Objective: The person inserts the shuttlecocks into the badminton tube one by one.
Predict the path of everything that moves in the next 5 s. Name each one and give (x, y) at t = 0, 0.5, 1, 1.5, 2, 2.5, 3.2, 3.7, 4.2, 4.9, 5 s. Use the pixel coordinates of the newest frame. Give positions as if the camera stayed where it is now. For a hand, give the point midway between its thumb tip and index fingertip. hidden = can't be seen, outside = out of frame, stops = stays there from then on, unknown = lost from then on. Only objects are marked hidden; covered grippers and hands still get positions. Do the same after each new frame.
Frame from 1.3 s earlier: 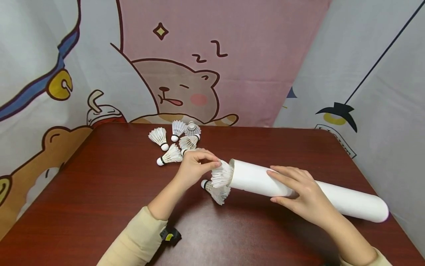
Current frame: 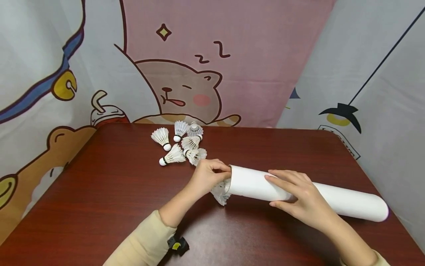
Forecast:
white feather shuttlecock: (173, 155) (173, 155) (173, 155) (173, 155) (173, 155) (176, 156) (173, 164) (174, 167) (177, 153) (199, 152) (203, 154)
left hand: (237, 174) (234, 173) (215, 158) (193, 150) (184, 149) (182, 149) (176, 152) (174, 158) (172, 151) (190, 151) (193, 153)

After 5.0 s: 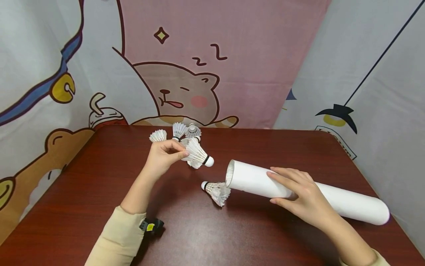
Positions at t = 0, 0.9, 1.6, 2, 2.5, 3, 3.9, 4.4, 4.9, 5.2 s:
white feather shuttlecock: (198, 154) (221, 166) (224, 173) hidden hidden hidden hidden hidden hidden hidden
left hand: (191, 154) (217, 169) (230, 180) (234, 184) (234, 183) (215, 162) (161, 140) (151, 139) (153, 136) (155, 139)

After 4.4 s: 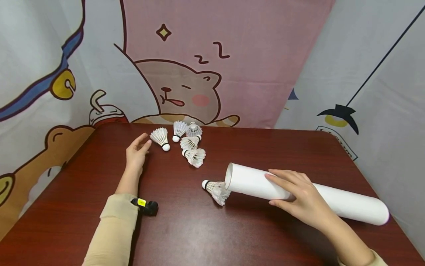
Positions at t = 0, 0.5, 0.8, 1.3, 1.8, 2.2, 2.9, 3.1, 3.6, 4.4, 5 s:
white feather shuttlecock: (161, 138) (161, 138) (164, 140) (166, 142) (165, 142) (174, 136) (207, 146) (215, 152) (224, 161) (231, 172) hidden
left hand: (152, 137) (154, 135) (156, 137) (160, 142) (159, 143) (167, 138) (197, 148) (204, 153) (216, 164) (235, 182) (235, 185)

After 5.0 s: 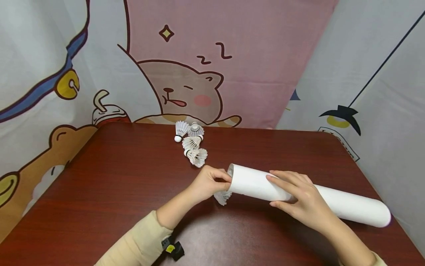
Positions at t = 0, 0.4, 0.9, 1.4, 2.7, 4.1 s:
left hand: (237, 185) (237, 186) (220, 164) (195, 144) (189, 141) (185, 137)

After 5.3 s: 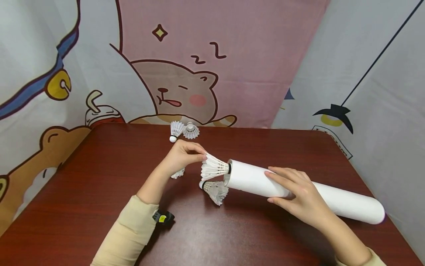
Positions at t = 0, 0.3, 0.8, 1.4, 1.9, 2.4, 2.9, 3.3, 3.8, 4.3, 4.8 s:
white feather shuttlecock: (215, 168) (220, 172) (224, 174) (226, 177) hidden hidden hidden hidden hidden hidden hidden
white feather shuttlecock: (177, 173) (177, 173) (177, 173) (177, 173) (177, 173) (177, 173) (177, 173) (177, 173) (177, 173) (171, 166) (177, 167)
left hand: (211, 157) (220, 161) (227, 165) (234, 169) (235, 169) (234, 167) (201, 161) (177, 158) (173, 162) (170, 163) (174, 160)

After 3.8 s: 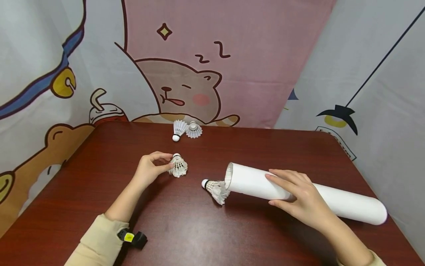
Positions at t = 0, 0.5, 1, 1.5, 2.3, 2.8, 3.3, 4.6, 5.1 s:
white feather shuttlecock: (178, 166) (176, 165) (183, 166) (207, 173) (228, 175) (230, 178) hidden hidden hidden
left hand: (176, 161) (173, 162) (178, 158) (202, 163) (231, 166) (237, 172) (239, 169) (195, 125) (195, 124)

